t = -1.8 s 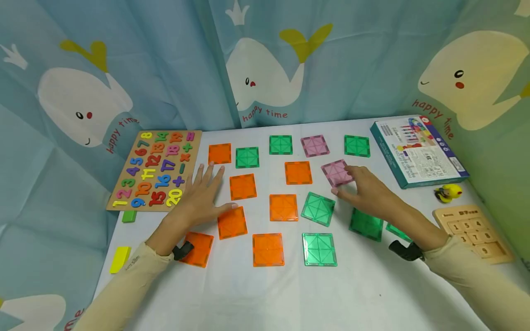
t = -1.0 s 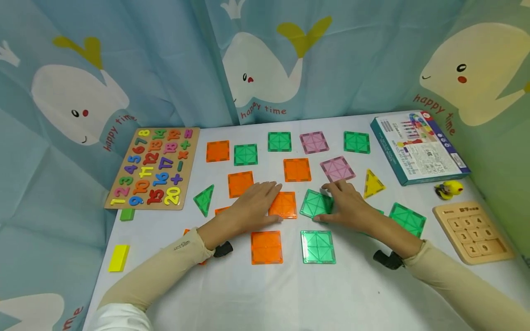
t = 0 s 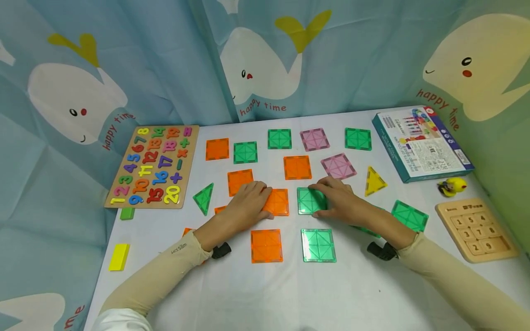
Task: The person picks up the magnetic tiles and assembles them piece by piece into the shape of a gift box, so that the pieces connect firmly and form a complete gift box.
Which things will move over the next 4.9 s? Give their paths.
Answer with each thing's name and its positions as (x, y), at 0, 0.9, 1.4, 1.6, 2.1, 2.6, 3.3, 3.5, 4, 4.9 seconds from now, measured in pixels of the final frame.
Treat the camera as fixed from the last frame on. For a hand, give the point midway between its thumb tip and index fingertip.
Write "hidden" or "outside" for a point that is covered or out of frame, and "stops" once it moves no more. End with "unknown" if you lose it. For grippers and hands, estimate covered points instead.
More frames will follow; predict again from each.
orange square magnetic tile: (267, 246) (267, 246) (267, 246) (267, 246) (267, 246) (267, 246) (267, 246) (267, 246) (267, 245) (276, 236)
left hand: (283, 204) (286, 204) (286, 204) (285, 204) (286, 204) (272, 203) (260, 215) (266, 229) (275, 248) (284, 240)
right hand: (321, 201) (313, 202) (314, 202) (313, 203) (314, 203) (336, 196) (347, 217) (337, 235) (331, 246) (327, 243)

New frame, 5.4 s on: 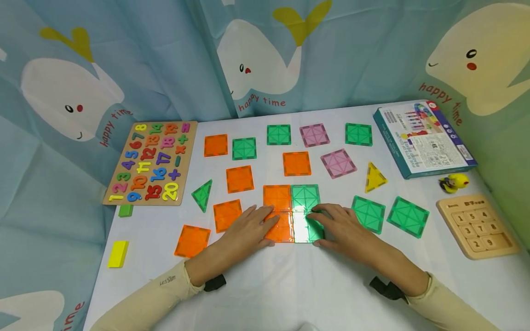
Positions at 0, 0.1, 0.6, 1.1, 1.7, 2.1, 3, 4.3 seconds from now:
orange square magnetic tile: (297, 164) (297, 164) (297, 164) (297, 164) (297, 164) (297, 164) (273, 166) (277, 173)
pink square magnetic tile: (338, 164) (338, 164) (338, 164) (338, 164) (337, 162) (337, 163) (319, 164) (303, 173)
left hand: (287, 231) (287, 231) (288, 231) (295, 194) (303, 162) (309, 162) (283, 165) (287, 171)
right hand: (321, 231) (321, 230) (321, 229) (337, 186) (345, 163) (349, 165) (333, 164) (315, 173)

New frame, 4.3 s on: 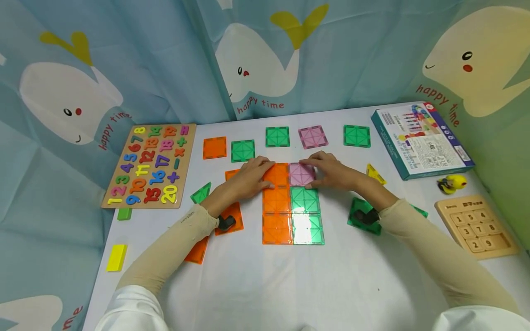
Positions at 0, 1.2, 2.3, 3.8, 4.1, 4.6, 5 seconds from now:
orange square magnetic tile: (229, 220) (229, 220) (228, 217) (242, 212) (245, 219) (252, 226) (253, 227)
left hand: (286, 173) (280, 178) (243, 216) (258, 213) (261, 221) (268, 227) (272, 228)
right hand: (314, 174) (310, 186) (310, 191) stops

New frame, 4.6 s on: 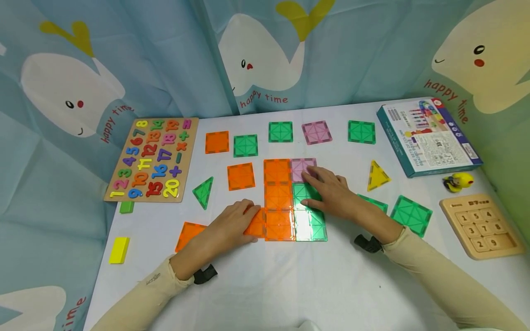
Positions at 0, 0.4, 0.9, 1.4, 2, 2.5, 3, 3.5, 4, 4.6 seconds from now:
orange square magnetic tile: (241, 177) (241, 177) (241, 177) (241, 177) (241, 177) (242, 177) (241, 178) (245, 186) (252, 197) (251, 196)
left hand: (270, 224) (273, 224) (274, 224) (275, 225) (267, 199) (253, 176) (253, 179) (257, 186) (270, 197) (276, 200)

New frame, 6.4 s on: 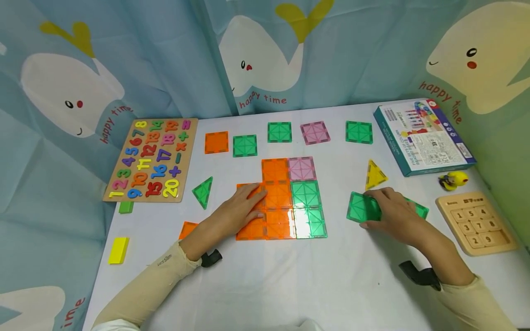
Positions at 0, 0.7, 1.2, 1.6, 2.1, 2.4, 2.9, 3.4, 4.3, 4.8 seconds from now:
green square magnetic tile: (364, 208) (337, 190) (333, 192) stops
green square magnetic tile: (418, 210) (418, 210) (418, 210) (418, 210) (405, 216) (405, 213) (406, 213) (385, 221) (340, 220) (340, 221)
right hand: (372, 209) (346, 191) (345, 192) (379, 187) (402, 198) (415, 212) (420, 216) (394, 222) (348, 226) (341, 224)

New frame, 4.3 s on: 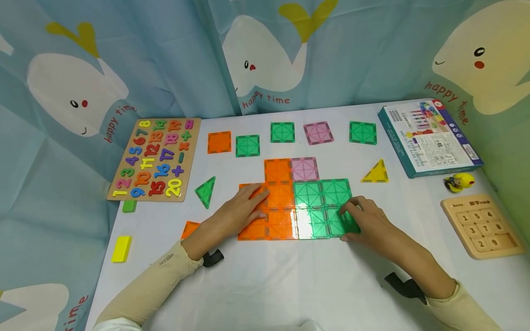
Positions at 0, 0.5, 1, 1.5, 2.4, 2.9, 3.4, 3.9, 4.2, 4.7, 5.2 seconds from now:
orange square magnetic tile: (219, 142) (219, 142) (219, 142) (219, 142) (220, 142) (220, 143) (222, 147) (235, 161) (250, 183) (269, 225) (282, 263)
green square magnetic tile: (248, 145) (248, 145) (248, 145) (248, 145) (247, 146) (246, 145) (256, 145) (289, 158) (306, 176) (318, 220) (319, 261)
left hand: (278, 204) (276, 201) (263, 186) (240, 159) (231, 142) (230, 142) (231, 147) (246, 162) (262, 183) (281, 223) (293, 262)
right hand: (351, 227) (344, 225) (342, 223) (322, 187) (263, 151) (259, 146) (268, 143) (304, 157) (321, 176) (332, 220) (330, 263)

